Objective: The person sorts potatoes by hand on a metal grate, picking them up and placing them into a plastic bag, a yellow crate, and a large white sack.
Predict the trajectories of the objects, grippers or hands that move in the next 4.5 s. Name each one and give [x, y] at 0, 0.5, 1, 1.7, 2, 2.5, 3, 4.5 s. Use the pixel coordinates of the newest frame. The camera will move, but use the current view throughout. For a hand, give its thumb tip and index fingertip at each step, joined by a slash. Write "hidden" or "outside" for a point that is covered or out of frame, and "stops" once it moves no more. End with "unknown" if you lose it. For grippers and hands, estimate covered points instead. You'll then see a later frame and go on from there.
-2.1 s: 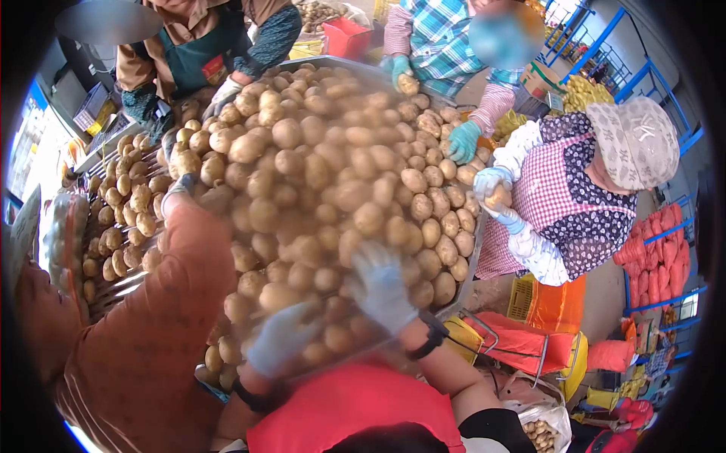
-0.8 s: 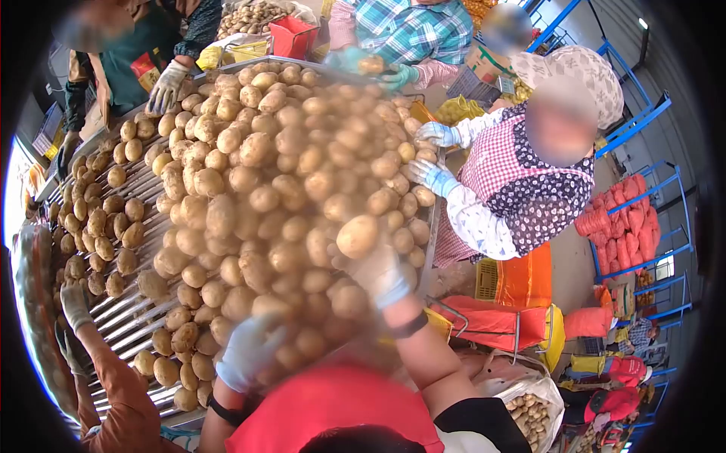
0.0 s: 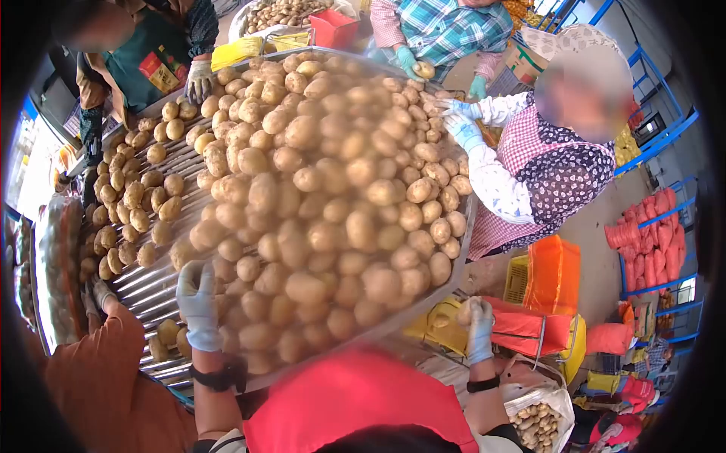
large round potato: hidden hidden hidden [291, 239] [326, 222] [361, 234] [379, 249] hidden
left hand: [211, 267]/[209, 262] [217, 310]/[206, 296] [174, 360]/[170, 358] [183, 318]/[175, 307] [180, 278]/[177, 265] [261, 260]/[250, 240] [350, 220]/[356, 218] [199, 328]/[181, 318]
right hand: [470, 302]/[467, 298] [280, 308]/[268, 274] [322, 250]/[322, 231] [298, 230]/[296, 222] [350, 203]/[315, 218] [355, 253]/[349, 230] [400, 254]/[382, 251] [253, 330]/[230, 317]

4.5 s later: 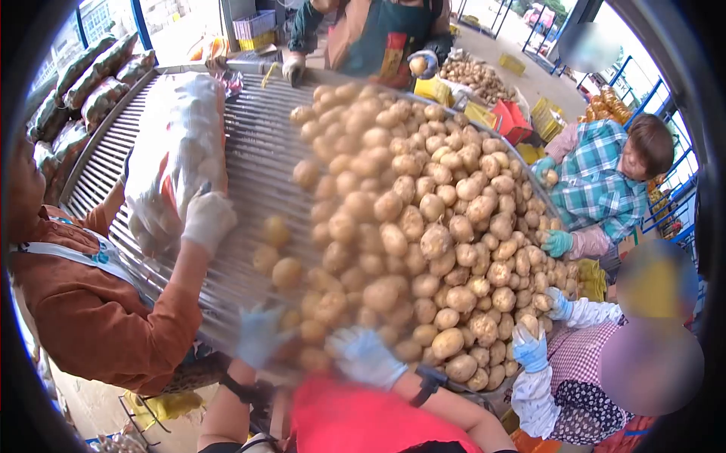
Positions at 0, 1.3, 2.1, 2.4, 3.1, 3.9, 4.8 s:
left hand: [295, 327]/[282, 306] [341, 295]/[322, 255] [439, 342]/[438, 329] [438, 341]/[436, 328] [431, 340]/[430, 328] [422, 341]/[420, 329] [427, 348]/[429, 336]
right hand: [340, 362]/[330, 342] [407, 331]/[393, 334] [409, 353]/[408, 345] [415, 362]/[413, 350] [417, 365]/[413, 352] [404, 359]/[402, 347] [406, 350]/[407, 333]

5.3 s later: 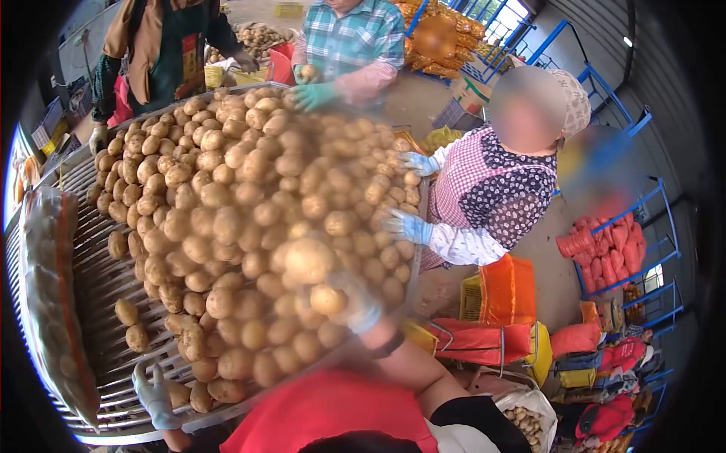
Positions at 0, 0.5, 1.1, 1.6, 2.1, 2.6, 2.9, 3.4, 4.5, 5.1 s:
large round potato: [309, 260] [360, 261] hidden hidden hidden hidden hidden hidden hidden hidden
small yellowish potato: [328, 299] [365, 292] hidden hidden hidden hidden hidden hidden hidden hidden
smooth oval potato: [127, 311] [127, 311] [127, 311] [128, 310] [164, 306] [256, 304] [285, 302] [376, 310] hidden [186, 360]
round pale potato: hidden hidden hidden hidden [305, 311] [329, 314] [426, 334] [394, 340] hidden hidden
left hand: [159, 368]/[146, 363] [191, 392]/[167, 374] [190, 367]/[177, 347] [137, 313]/[115, 308] [134, 300]/[160, 272] [230, 283]/[263, 280] [272, 282]/[298, 282] [368, 315]/[371, 312] [152, 367]/[151, 364] [191, 362]/[179, 355]
right hand: [332, 265]/[304, 262] [387, 262]/[360, 263] [390, 306]/[395, 294] [261, 342]/[246, 318] [322, 283]/[293, 293] [352, 305]/[332, 299] [438, 322]/[421, 317] [405, 349]/[400, 333] [344, 246]/[352, 218] [309, 302]/[298, 297]

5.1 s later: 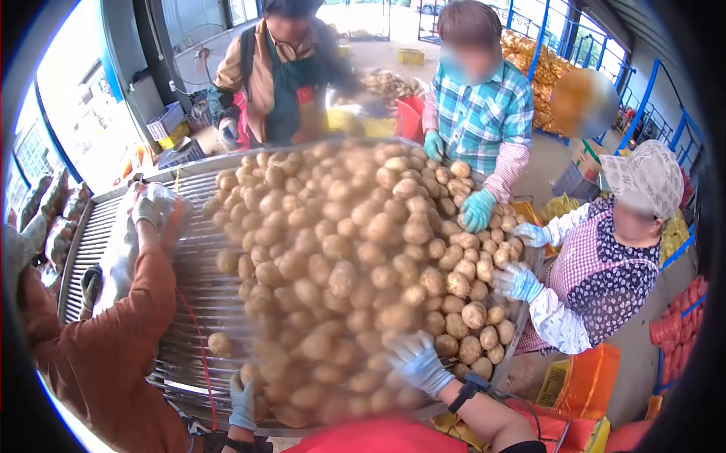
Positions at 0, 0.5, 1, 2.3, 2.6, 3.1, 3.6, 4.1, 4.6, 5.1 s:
smooth oval potato: [250, 375] hidden hidden [250, 369] [250, 356] [258, 341] [256, 335] [256, 335] [255, 336] [247, 353]
left hand: [254, 378]/[244, 368] [253, 376]/[244, 367] [253, 377]/[243, 369] [255, 375]/[241, 367] [257, 363]/[242, 355] [264, 353]/[249, 344] [261, 347]/[245, 338] [261, 345]/[246, 336] [258, 345]/[247, 337] [253, 359]/[239, 352]
right hand: [395, 364]/[386, 356] [449, 274]/[458, 253] [361, 353]/[357, 332] [413, 253]/[418, 233] [357, 246]/[357, 222] [401, 218]/[396, 211] [397, 224]/[403, 226] [431, 205]/[414, 210] [433, 223]/[414, 222] [334, 286]/[355, 270]

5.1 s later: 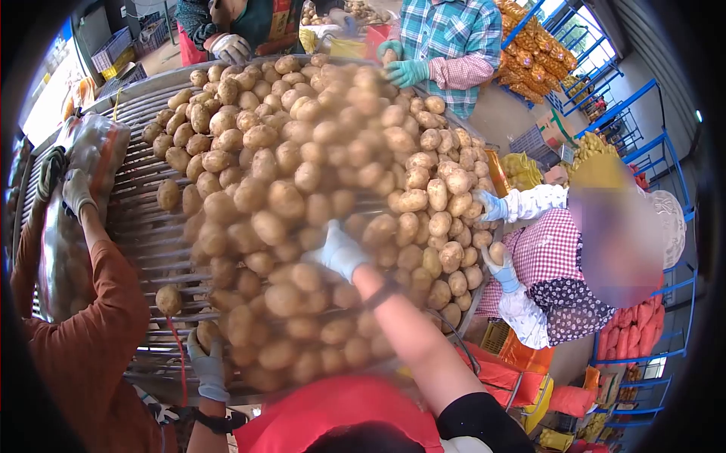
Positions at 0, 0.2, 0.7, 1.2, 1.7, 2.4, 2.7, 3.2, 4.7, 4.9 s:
tan potato: hidden hidden [399, 289] [458, 366] hidden hidden hidden hidden hidden hidden
small tan potato: hidden hidden hidden hidden [382, 295] [451, 325] hidden hidden hidden hidden
left hand: [213, 337]/[196, 327] [215, 343]/[197, 331] [219, 345]/[202, 333] [219, 332]/[206, 322] [223, 337]/[206, 326] [224, 330]/[210, 319] [226, 333]/[210, 322] [221, 334]/[206, 325] stops
right hand: [304, 250]/[326, 229] [304, 254]/[328, 235] [415, 278]/[389, 274] [469, 352]/[471, 352] [375, 306]/[384, 289] [459, 321]/[448, 315] [455, 359]/[460, 354] [375, 350]/[379, 340] stops

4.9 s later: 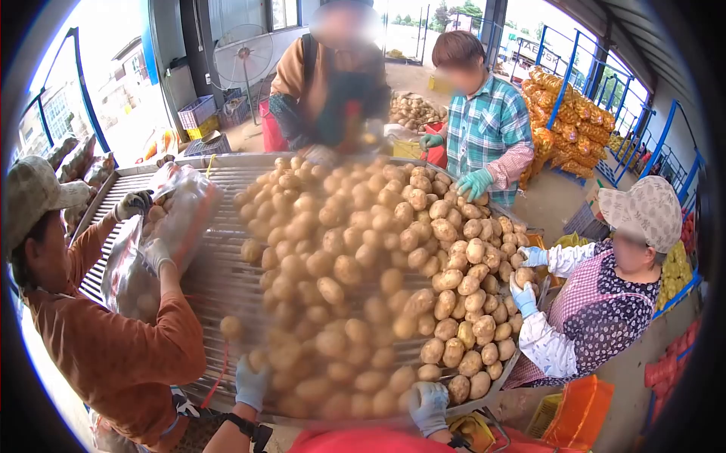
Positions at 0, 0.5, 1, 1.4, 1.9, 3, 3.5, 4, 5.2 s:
smooth oval potato: [258, 359] [256, 356] [260, 357] [263, 357] [263, 356] [264, 358] hidden hidden [299, 326]
left hand: [266, 363]/[251, 354] [263, 359]/[249, 349] [319, 322]/[305, 306] [270, 361]/[251, 351] stops
right hand: [410, 394]/[414, 388] [411, 390]/[418, 387] [426, 390]/[431, 391] [417, 385]/[421, 387] [424, 383]/[428, 385] [426, 381]/[428, 384] unknown

